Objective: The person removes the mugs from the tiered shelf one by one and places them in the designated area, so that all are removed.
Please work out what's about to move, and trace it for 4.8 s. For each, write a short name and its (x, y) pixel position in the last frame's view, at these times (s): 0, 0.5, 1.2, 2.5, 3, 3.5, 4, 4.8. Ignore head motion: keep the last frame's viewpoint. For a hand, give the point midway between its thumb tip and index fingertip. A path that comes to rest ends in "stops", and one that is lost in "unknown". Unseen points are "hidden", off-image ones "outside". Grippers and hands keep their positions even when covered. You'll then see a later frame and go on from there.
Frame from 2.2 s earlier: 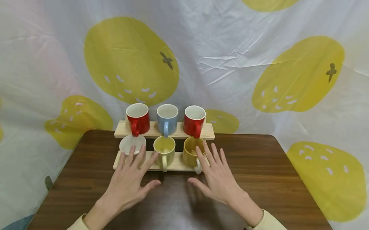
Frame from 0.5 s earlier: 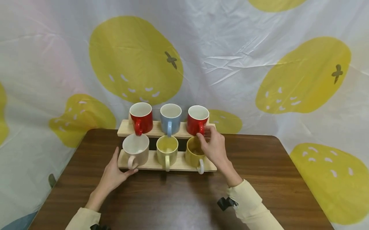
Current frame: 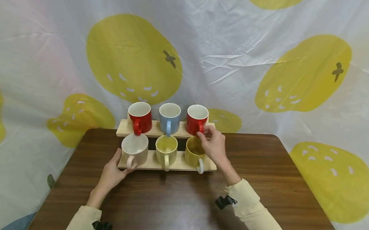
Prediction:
small red mug: (197, 119) (197, 119) (209, 115) (230, 125) (228, 134) (227, 138) stops
right hand: (200, 131) (201, 131) (211, 128) (232, 136) (230, 143) (229, 147) stops

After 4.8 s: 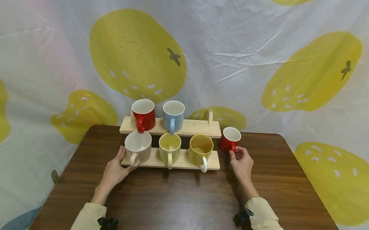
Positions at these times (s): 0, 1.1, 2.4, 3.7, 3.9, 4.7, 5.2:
light blue mug: (174, 116) (174, 116) (174, 116) (173, 115) (173, 115) (183, 108) (202, 106)
right hand: (233, 147) (224, 132) (187, 124) (174, 130) (174, 131) (184, 125) (202, 124)

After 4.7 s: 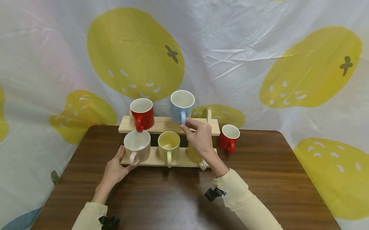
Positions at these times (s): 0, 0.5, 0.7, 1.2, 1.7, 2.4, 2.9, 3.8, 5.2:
light blue mug: (182, 107) (200, 105) (208, 104) (228, 106) (242, 111) (259, 121) (261, 127) (254, 137) (251, 138)
right hand: (183, 123) (200, 122) (207, 122) (225, 123) (238, 126) (253, 133) (255, 138) (249, 146) (251, 148)

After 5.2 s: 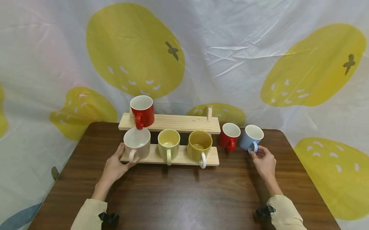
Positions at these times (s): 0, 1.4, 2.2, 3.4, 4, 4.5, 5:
large red mug: (142, 111) (142, 111) (142, 111) (142, 110) (143, 110) (150, 104) (162, 102)
right hand: (251, 147) (228, 119) (184, 113) (140, 124) (146, 123) (152, 120) (163, 119)

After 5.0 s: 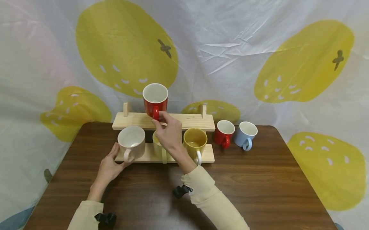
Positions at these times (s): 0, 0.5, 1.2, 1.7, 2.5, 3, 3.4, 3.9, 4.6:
large red mug: (156, 100) (177, 99) (209, 105) (233, 112) (263, 118) (279, 124) (278, 128) (274, 132) (268, 137)
right hand: (158, 117) (176, 118) (207, 123) (229, 129) (259, 133) (274, 137) (273, 140) (270, 143) (266, 145)

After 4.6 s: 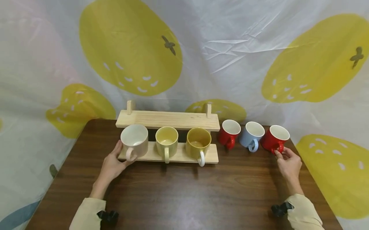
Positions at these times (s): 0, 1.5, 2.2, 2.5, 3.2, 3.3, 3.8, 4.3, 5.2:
mustard yellow mug with white handle: (198, 143) (198, 143) (198, 143) (198, 143) (198, 143) (198, 143) (198, 143) (198, 144) (224, 150)
right hand: (273, 147) (275, 139) (244, 143) (231, 149) (205, 158) (203, 159) (199, 159) (200, 161) (223, 167)

